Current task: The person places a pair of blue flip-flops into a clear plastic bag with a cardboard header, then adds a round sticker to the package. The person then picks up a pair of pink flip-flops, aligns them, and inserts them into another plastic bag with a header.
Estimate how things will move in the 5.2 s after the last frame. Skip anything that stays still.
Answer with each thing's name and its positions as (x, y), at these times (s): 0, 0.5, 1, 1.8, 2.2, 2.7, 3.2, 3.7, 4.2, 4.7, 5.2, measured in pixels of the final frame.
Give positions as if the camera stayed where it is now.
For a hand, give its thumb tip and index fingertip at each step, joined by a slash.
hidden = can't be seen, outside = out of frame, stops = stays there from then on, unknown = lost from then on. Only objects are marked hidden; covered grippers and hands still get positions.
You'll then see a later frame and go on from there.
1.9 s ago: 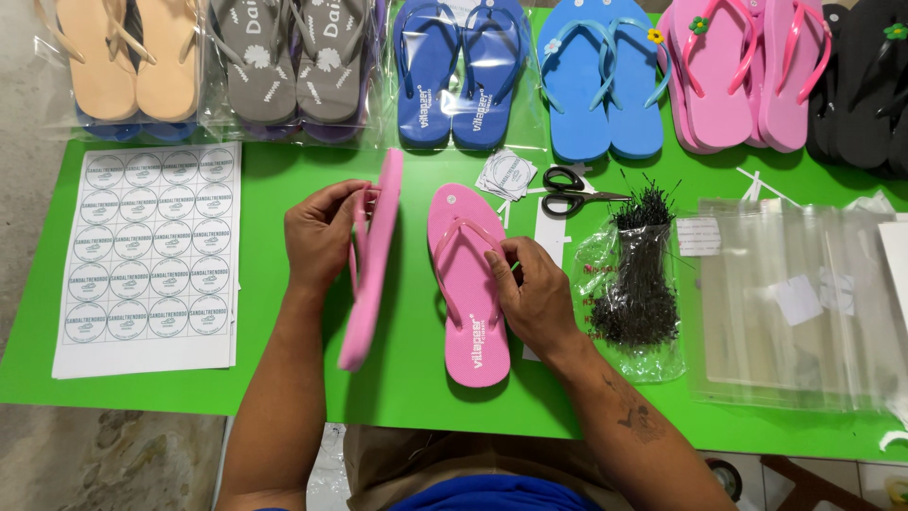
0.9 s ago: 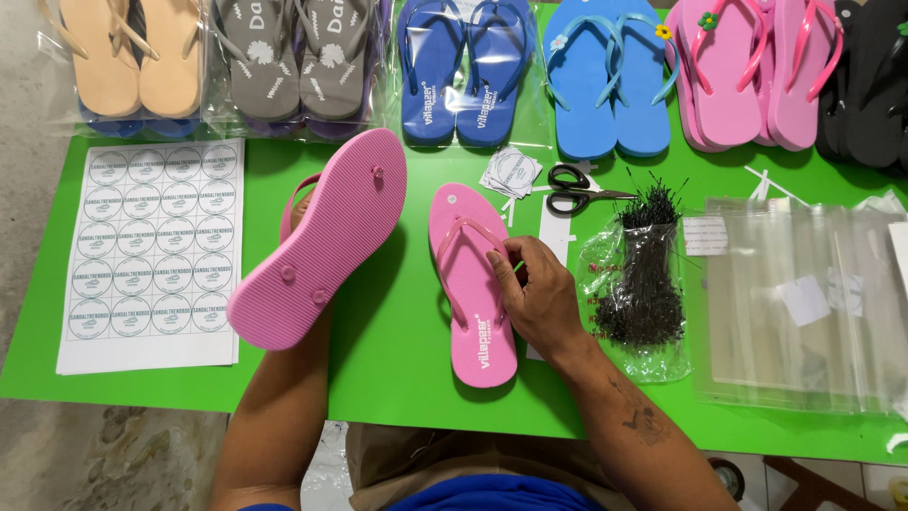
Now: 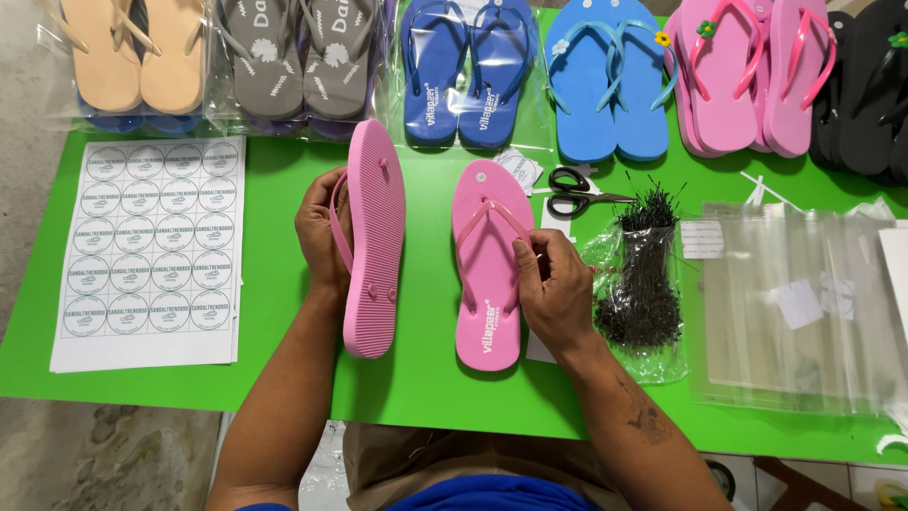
pink flip-flop (left foot): (372, 238) (393, 241) (421, 256) (420, 207) (423, 199) (441, 191) (429, 177) (437, 169) (446, 166) (444, 166) (447, 175)
pink flip-flop (right foot): (490, 265) (482, 281) (487, 281) (513, 209) (500, 205) (507, 205) (513, 186) (507, 179) (512, 177) (512, 174) (517, 180)
left hand: (360, 183)/(360, 173) (369, 183)/(368, 169) (416, 216)/(381, 172) (394, 188)/(379, 203) (407, 207)/(379, 220) (428, 215)/(412, 199) (416, 208)/(392, 188) (425, 205)/(407, 180) (476, 241)/(472, 226) (483, 246)/(470, 216) (565, 291)/(574, 282)
right hand: (516, 246)/(522, 246) (501, 253)/(509, 250) (507, 268)/(526, 247) (550, 218)/(552, 227) (527, 216)/(540, 205) (535, 220)/(539, 222) (532, 208)/(544, 199) (515, 220)/(538, 192) (513, 224)/(546, 187) (511, 228)/(541, 193) (607, 221)/(622, 206)

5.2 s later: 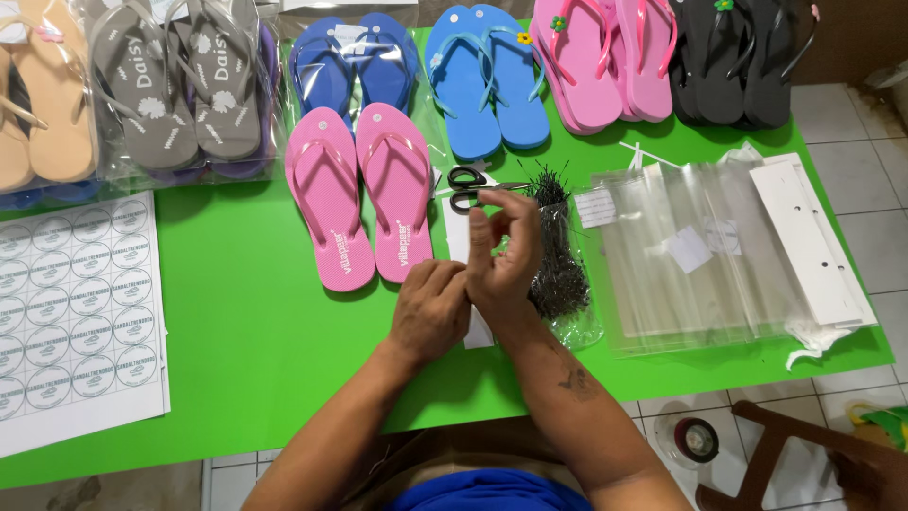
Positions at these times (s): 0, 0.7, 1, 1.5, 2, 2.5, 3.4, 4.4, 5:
thin black loop fastener: hidden hidden (546, 181) (535, 143) (552, 111) (503, 137) (440, 174) (419, 187) (401, 193)
left hand: (466, 286)/(470, 276) (572, 323)/(567, 260) (573, 324)/(576, 264) (580, 343)/(580, 274) (578, 342)/(580, 276) (536, 284)/(532, 247) (364, 207)/(354, 194) stops
right hand: (473, 213)/(485, 197) (529, 152)/(549, 151) (529, 191)/(556, 181) (534, 151)/(542, 150) (557, 77)/(560, 83) (514, 129)/(514, 127) (454, 176)/(460, 175) (447, 179)/(452, 182) (431, 191)/(436, 192)

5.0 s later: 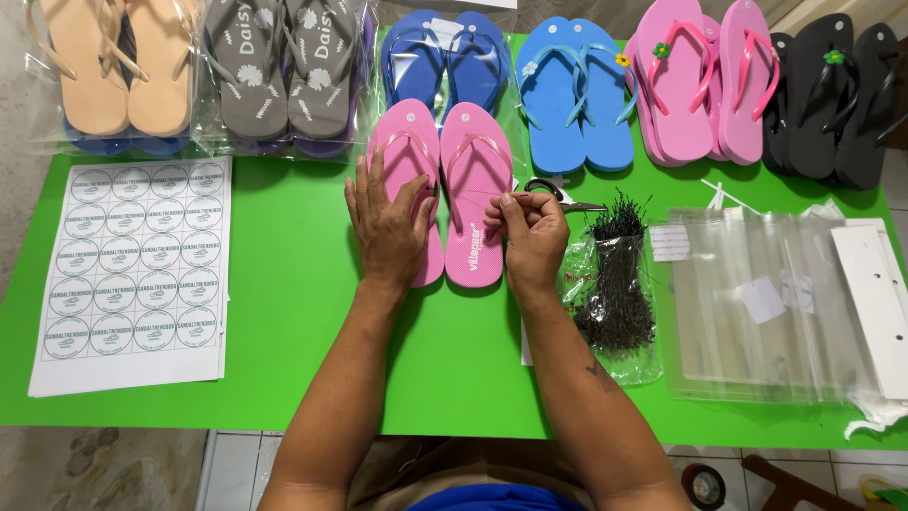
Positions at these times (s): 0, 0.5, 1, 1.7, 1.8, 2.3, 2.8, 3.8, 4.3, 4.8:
thin black loop fastener: (477, 193) (470, 193) (454, 197) stops
left hand: (433, 204)/(424, 181) (431, 201)/(423, 197) (437, 198)/(433, 191) (444, 201)/(439, 183) (445, 201)/(439, 184) (446, 202)/(441, 185) (438, 196)/(434, 180) (445, 202)/(445, 192) stops
right hand: (509, 196)/(512, 197) (505, 198)/(509, 198) (472, 204)/(479, 202) (459, 209)/(465, 206) stops

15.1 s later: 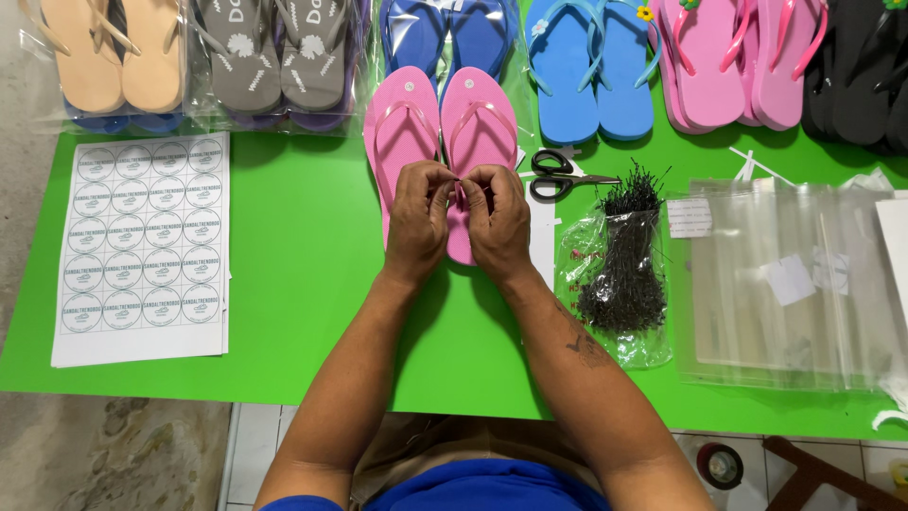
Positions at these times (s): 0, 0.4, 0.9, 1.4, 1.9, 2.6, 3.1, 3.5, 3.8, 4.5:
thin black loop fastener: (458, 179) (461, 179) (459, 182) (454, 181) (438, 187) (438, 187) hidden hidden hidden hidden
left hand: (451, 182)/(448, 176) (453, 186)/(453, 179) (452, 187)/(451, 180) (448, 190)/(450, 183) (400, 162)/(383, 145) (407, 177)/(364, 160) (385, 168)/(361, 146) (396, 165)/(359, 147) (415, 173)/(370, 147) (444, 178)/(412, 146)
right hand: (465, 180)/(468, 183) (468, 180)/(471, 182) (466, 178)/(471, 181) (458, 183)/(464, 184) (499, 173)/(500, 168) (444, 243)/(492, 195) (446, 239)/(507, 180) (461, 227)/(508, 177) (469, 224)/(498, 192) (606, 253)/(620, 230)

